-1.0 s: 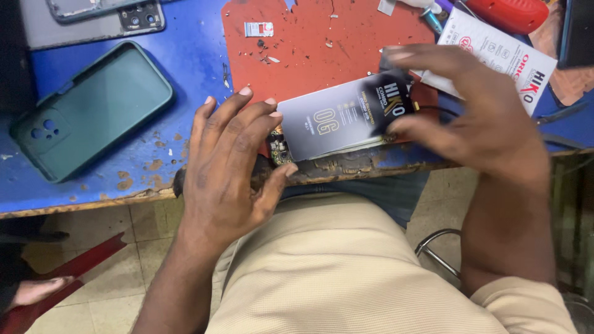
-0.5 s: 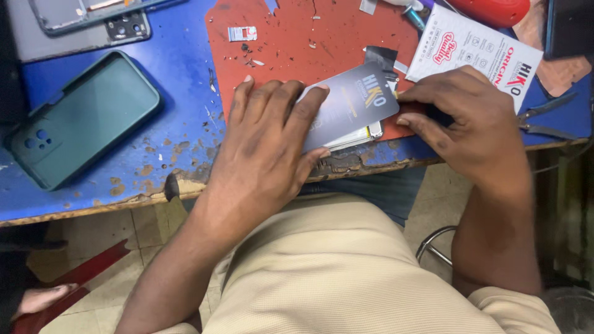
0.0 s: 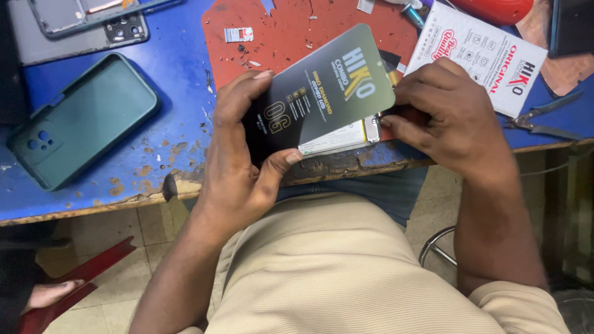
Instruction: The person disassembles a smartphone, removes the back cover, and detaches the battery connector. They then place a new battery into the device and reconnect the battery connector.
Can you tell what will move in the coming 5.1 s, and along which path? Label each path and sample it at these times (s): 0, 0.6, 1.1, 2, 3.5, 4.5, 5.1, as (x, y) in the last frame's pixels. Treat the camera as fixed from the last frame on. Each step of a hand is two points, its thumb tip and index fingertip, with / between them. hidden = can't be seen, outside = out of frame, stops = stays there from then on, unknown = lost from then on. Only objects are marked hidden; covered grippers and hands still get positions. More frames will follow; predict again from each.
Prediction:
HIKO phone display panel with teal backing and flex cable: (317, 96) (328, 106) (337, 119) (418, 102) (412, 122) hidden hidden
opened Vivo smartphone with exposed battery: (329, 137) (332, 139) (335, 147) (330, 128) (308, 131) (301, 133) (303, 130)
left hand: (304, 152)/(255, 88) (309, 154)/(278, 91) (314, 157)/(292, 118) (341, 173)/(308, 89) (295, 169)/(245, 77) (291, 172)/(249, 81) (295, 170)/(247, 80)
right hand: (386, 126)/(393, 98) (391, 128)/(398, 101) (385, 126)/(396, 103) (430, 139)/(431, 91) (327, 108)/(291, 108) (316, 143)/(291, 137) (365, 100)/(349, 83)

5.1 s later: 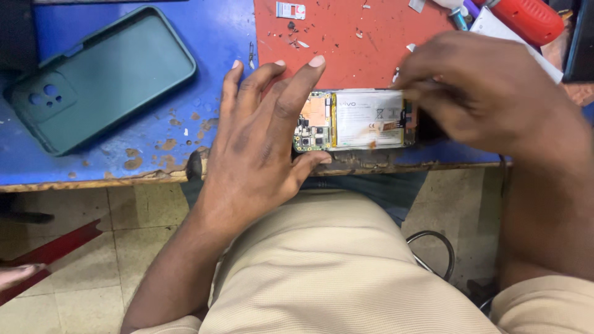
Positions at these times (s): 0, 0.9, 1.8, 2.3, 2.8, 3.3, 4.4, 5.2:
HIKO phone display panel with teal backing and flex cable: hidden outside (531, 10) (525, 8) outside stops
opened Vivo smartphone with exposed battery: (351, 121) (358, 122) (358, 120) (320, 117) (313, 137) (332, 155) (320, 148) (311, 126)
left hand: (327, 162)/(313, 61) (323, 160)/(316, 71) (322, 163)/(321, 73) (324, 157)/(250, 61) (244, 83)/(313, 48) (278, 104)/(341, 75) (261, 100)/(333, 56) (321, 166)/(312, 129)
right hand: (408, 99)/(399, 80) (556, 82)/outside (526, 60)/(531, 48) (507, 92)/(518, 65) (449, 115)/(455, 114) (360, 161)/(363, 152) (349, 191)/(338, 170) (338, 192)/(357, 130)

